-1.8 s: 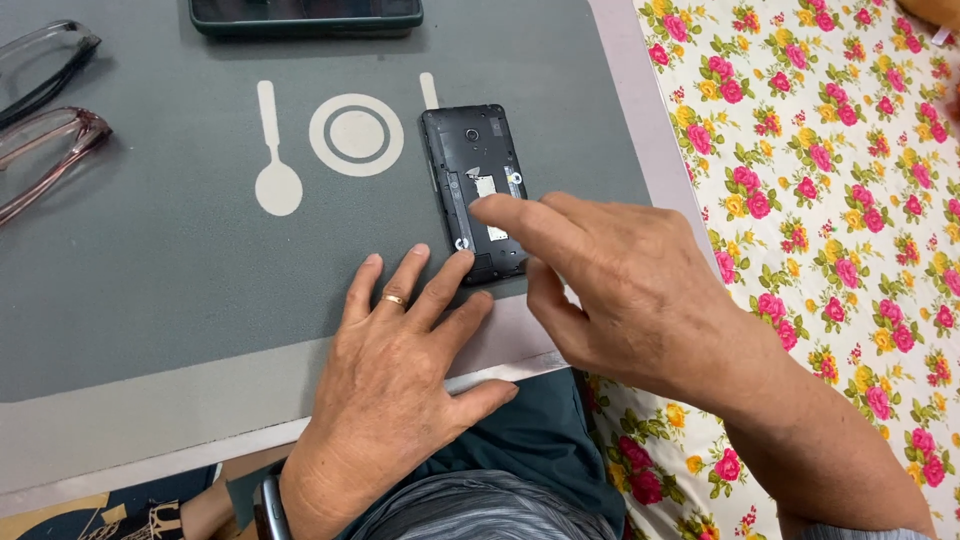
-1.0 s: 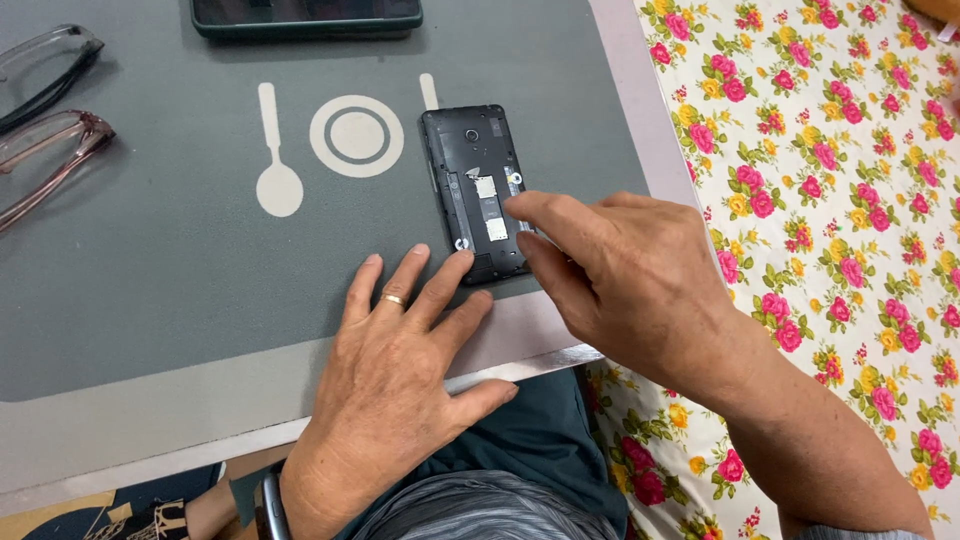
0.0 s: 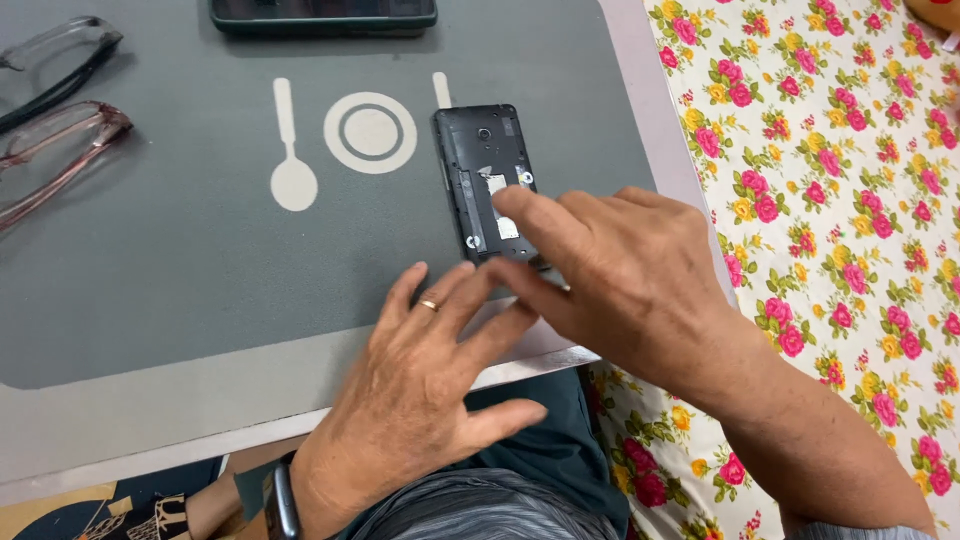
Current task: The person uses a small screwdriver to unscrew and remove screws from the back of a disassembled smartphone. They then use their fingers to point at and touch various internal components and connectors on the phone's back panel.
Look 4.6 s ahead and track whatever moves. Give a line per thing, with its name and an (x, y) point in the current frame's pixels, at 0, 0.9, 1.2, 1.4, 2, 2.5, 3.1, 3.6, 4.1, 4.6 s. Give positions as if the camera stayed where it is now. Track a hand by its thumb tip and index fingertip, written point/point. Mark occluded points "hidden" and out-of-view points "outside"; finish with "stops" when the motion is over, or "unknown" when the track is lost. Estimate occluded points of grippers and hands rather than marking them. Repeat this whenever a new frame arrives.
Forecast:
small brass-colored screwdriver: hidden hidden (580, 241) (574, 238) (571, 243) (557, 252) hidden hidden hidden (551, 259)
left hand: (536, 412)/(530, 308) (522, 374)/(494, 295) (520, 371)/(492, 297) (520, 371)/(491, 298) (524, 370)/(500, 286) (530, 370)/(500, 262) (529, 368)/(496, 266) stops
right hand: (497, 241)/(509, 205) (568, 238)/(531, 219) (551, 224)/(553, 223) (571, 229)/(530, 188) (574, 232)/(526, 199) (572, 227)/(542, 187) (548, 230)/(521, 204) (570, 236)/(523, 208) (548, 237)/(531, 224) (557, 227)/(538, 206)

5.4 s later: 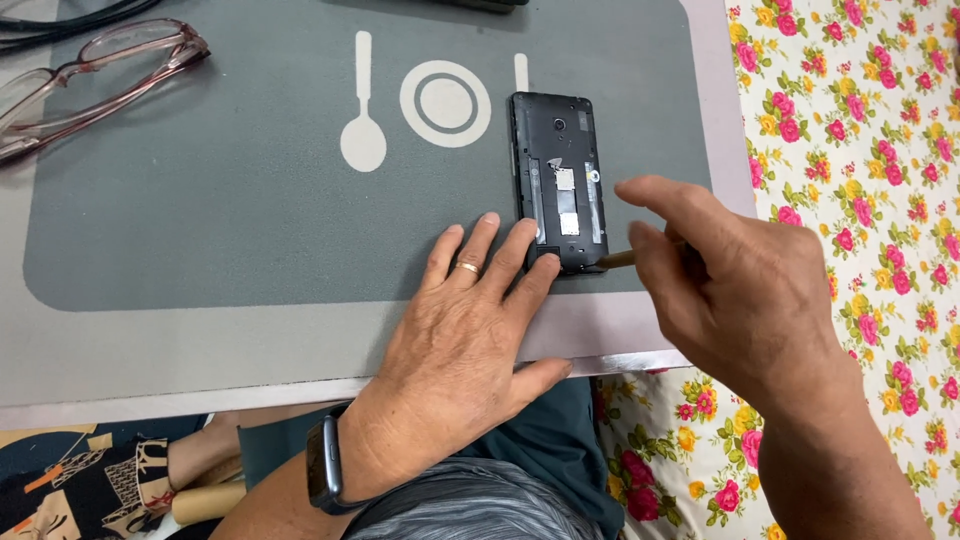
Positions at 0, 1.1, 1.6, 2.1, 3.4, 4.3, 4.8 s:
small brass-colored screwdriver: (630, 256) hidden hidden hidden (643, 242) (644, 253) (649, 250)
left hand: (567, 367)/(552, 260) (561, 366)/(551, 263) (566, 361)/(554, 258) (536, 379)/(539, 306) (542, 341)/(486, 315) (521, 328)/(492, 310) (660, 533)/(698, 494)
right hand: (646, 228)/(626, 191) (626, 245)/(600, 208) (627, 239)/(634, 209) (623, 239)/(596, 192) (629, 229)/(614, 191) (634, 234)/(623, 191) (627, 221)/(633, 186)

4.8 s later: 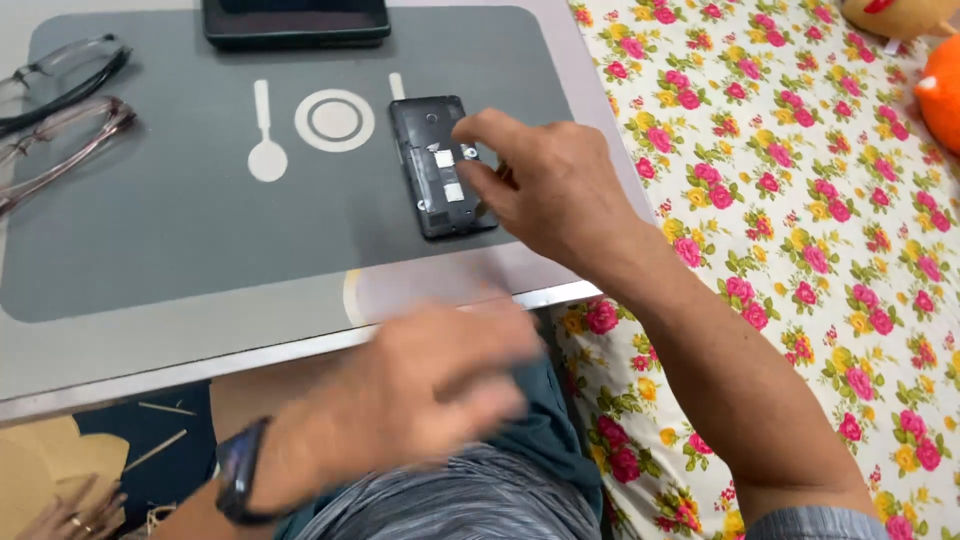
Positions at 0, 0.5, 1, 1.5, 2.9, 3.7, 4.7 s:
black smartphone with back cover removed: (442, 165) (442, 165) (442, 165) (446, 170) (372, 150) stops
left hand: (509, 389)/(530, 347) outside/(526, 479) (365, 387)/(411, 349) (477, 185)/(492, 176) (353, 197)/(356, 158) (356, 210)/(362, 165) (363, 213)/(357, 169)
right hand: (471, 165)/(461, 134) (480, 167)/(458, 126) (474, 161)/(466, 146) (497, 192)/(464, 168) (386, 154)/(331, 146) (397, 137)/(363, 129) (400, 162)/(363, 162)

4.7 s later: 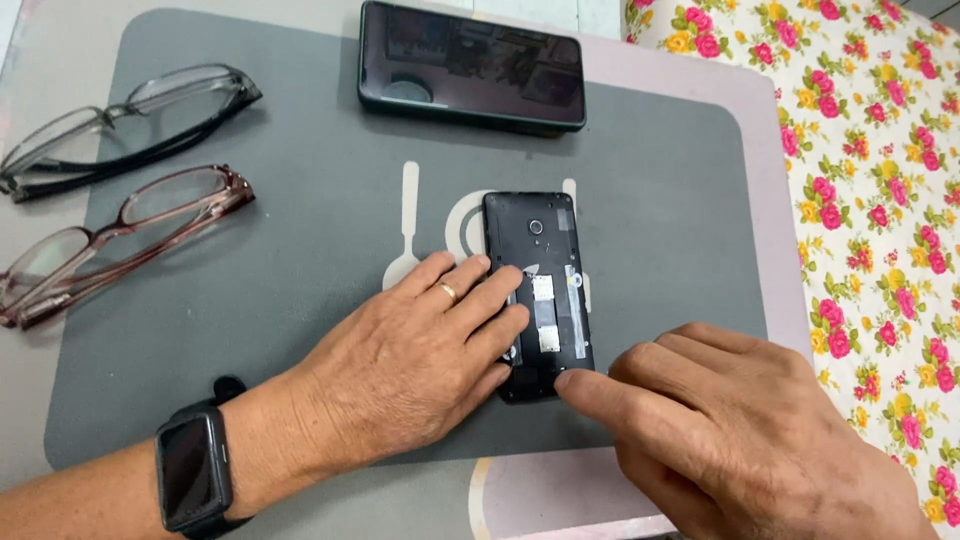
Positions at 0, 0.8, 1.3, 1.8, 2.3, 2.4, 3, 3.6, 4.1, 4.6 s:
left hand: (506, 370)/(513, 315) (523, 388)/(524, 313) (519, 393)/(523, 312) (506, 398)/(520, 314) (491, 398)/(513, 313) (480, 397)/(514, 313) (506, 406)/(519, 316) (509, 400)/(517, 312) stops
right hand: (621, 399)/(571, 386) (603, 403)/(564, 391) (617, 382)/(579, 384) (611, 396)/(574, 394) (593, 448)/(540, 452) (596, 434)/(538, 427) (609, 387)/(578, 383) (597, 404)/(564, 399) (597, 410)/(557, 402) (592, 412)/(559, 407)

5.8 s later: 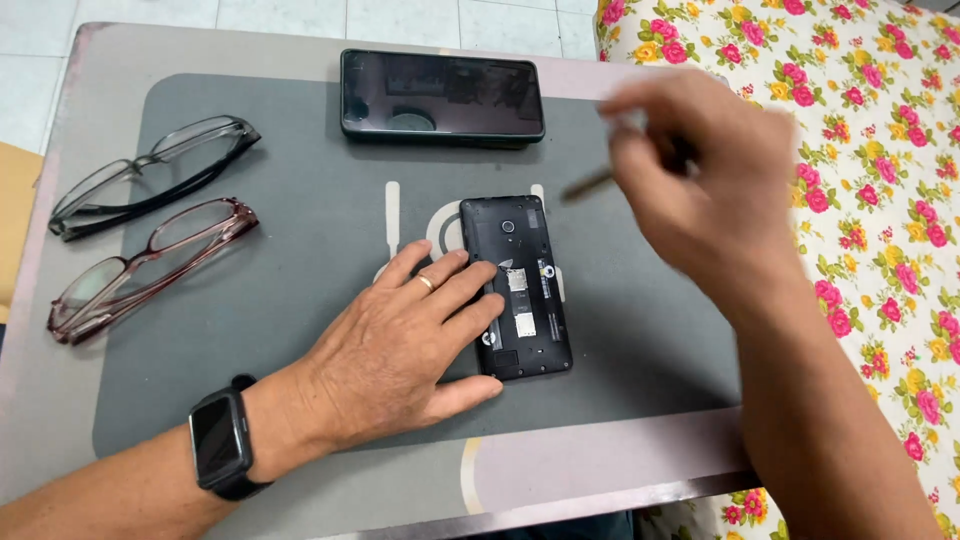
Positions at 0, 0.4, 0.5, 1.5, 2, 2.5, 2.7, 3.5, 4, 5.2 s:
small brass-colored screwdriver: (603, 180) (563, 174) (562, 176) hidden hidden hidden (541, 180) hidden hidden hidden
right hand: (624, 129)/(602, 126) (583, 130)/(557, 128) (583, 132)/(556, 131) (543, 127)/(524, 88) (540, 142)/(508, 82) (543, 160)/(491, 90) (542, 152)/(511, 94) (542, 156)/(522, 104) (546, 164)/(501, 96) (544, 176)/(494, 100)

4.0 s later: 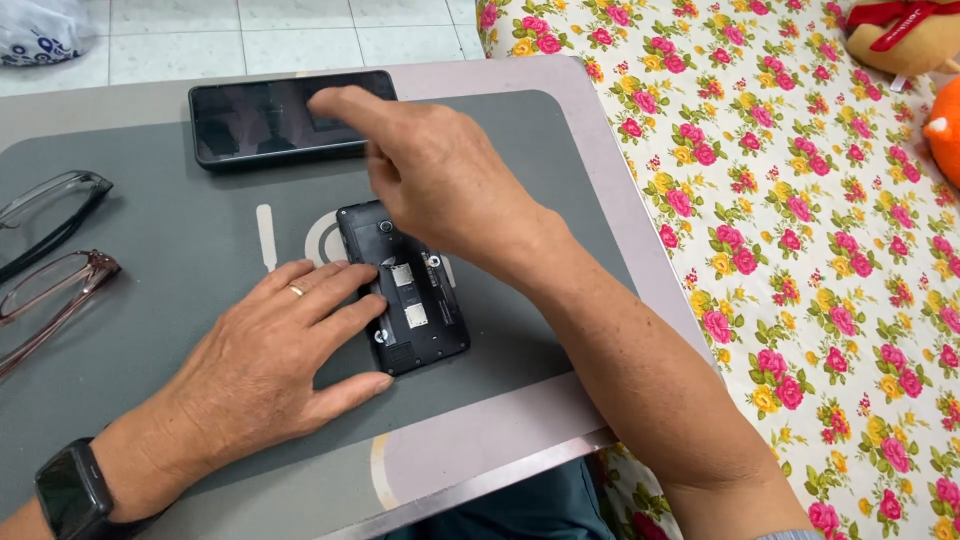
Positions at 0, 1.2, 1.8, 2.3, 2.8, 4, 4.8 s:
small brass-colored screwdriver: hidden hidden (394, 172) (394, 166) (395, 160) (401, 151) (396, 171)
right hand: (396, 160)/(328, 104) (401, 172)/(325, 109) (379, 134)/(357, 102) (381, 137)/(349, 120) (384, 150)/(345, 118) (398, 148)/(343, 108) (392, 138)/(356, 109)

